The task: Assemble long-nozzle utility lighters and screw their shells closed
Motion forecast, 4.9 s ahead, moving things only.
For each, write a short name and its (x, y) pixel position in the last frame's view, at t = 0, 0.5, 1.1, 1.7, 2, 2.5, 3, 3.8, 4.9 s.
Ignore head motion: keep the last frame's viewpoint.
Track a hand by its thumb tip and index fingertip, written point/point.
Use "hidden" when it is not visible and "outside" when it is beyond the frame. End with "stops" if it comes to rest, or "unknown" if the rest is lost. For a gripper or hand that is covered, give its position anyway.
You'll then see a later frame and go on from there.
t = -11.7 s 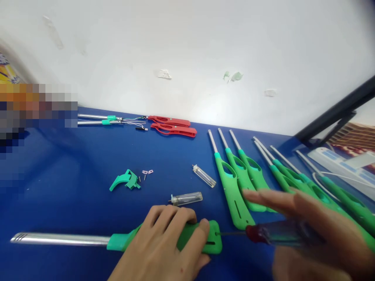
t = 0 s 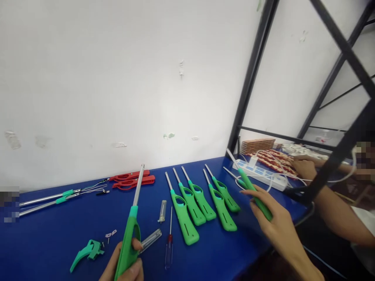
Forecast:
green long-nozzle lighter: hidden hidden (106, 278) outside (102, 275) (99, 276) (112, 266) (102, 279) (116, 267)
green long-nozzle lighter: (251, 190) (248, 202) stops
green long-nozzle lighter: (241, 183) (253, 191) (264, 188) (199, 226) (201, 225) (197, 223) (196, 229) (197, 226) (198, 229)
right hand: (251, 200)/(242, 193) (250, 191)/(247, 190) (265, 195)/(260, 186) (205, 242)/(201, 211) (208, 236)/(202, 209) (202, 232)/(199, 206) (201, 237)/(195, 230) (200, 236)/(193, 214) (201, 239)/(202, 242)

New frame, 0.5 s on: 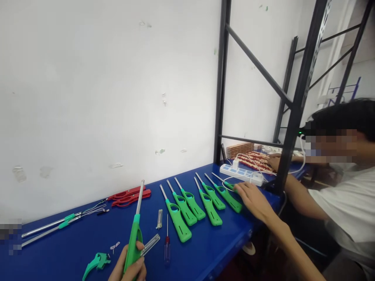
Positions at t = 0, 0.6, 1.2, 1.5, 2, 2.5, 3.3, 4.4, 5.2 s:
green long-nozzle lighter: hidden (131, 245) (129, 247) (130, 243) (130, 242) (134, 242) (131, 242) (137, 240) hidden
green long-nozzle lighter: (236, 188) (241, 184) (188, 217) (190, 216) (188, 217) (186, 220) (188, 219) (188, 218) (192, 215)
right hand: (234, 188)/(232, 188) (243, 189)/(240, 183) (193, 229)/(192, 210) (196, 224)/(193, 208) (192, 223)/(191, 206) (191, 226)/(188, 225) (191, 227)/(187, 214) (191, 227)/(195, 234) (192, 225)/(187, 217)

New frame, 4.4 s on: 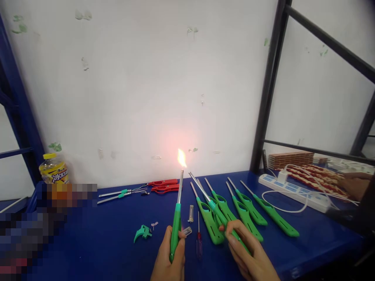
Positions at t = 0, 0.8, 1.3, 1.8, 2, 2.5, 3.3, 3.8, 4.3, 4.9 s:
green long-nozzle lighter: (176, 222) hidden hidden (275, 212) (285, 202) (285, 216) stops
green long-nozzle lighter: (223, 220) (227, 219) (290, 213) (295, 211) (297, 212) (303, 214) (299, 220) stops
red lighter shell cover half: (166, 187) (166, 187) (166, 187) (166, 187) (166, 187) (166, 187) (170, 187) (168, 192) (174, 263) (165, 205)
red lighter shell base half: (166, 190) (166, 190) (166, 190) (166, 190) (166, 190) (166, 190) (170, 190) (169, 197) (169, 228) outside
right hand: (226, 230)/(228, 239) (227, 229)/(219, 219) (292, 223)/(284, 210) (293, 209)/(290, 211) (299, 208)/(286, 211) (293, 207)/(289, 208) (244, 213)/(238, 214) (220, 246)/(215, 255) (202, 256)/(195, 246) outside/(189, 276)

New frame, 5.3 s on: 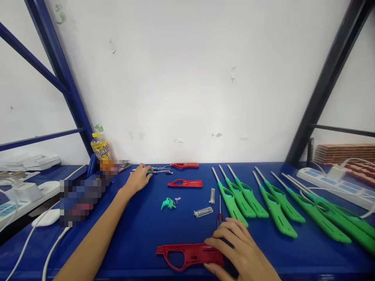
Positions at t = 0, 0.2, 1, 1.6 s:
metal nozzle with teal collar and wires: (148, 174) (149, 174) (147, 240) (152, 240)
left hand: (153, 176)/(151, 171) (153, 178)/(152, 172) (157, 239)/(163, 240) (156, 240)/(166, 239)

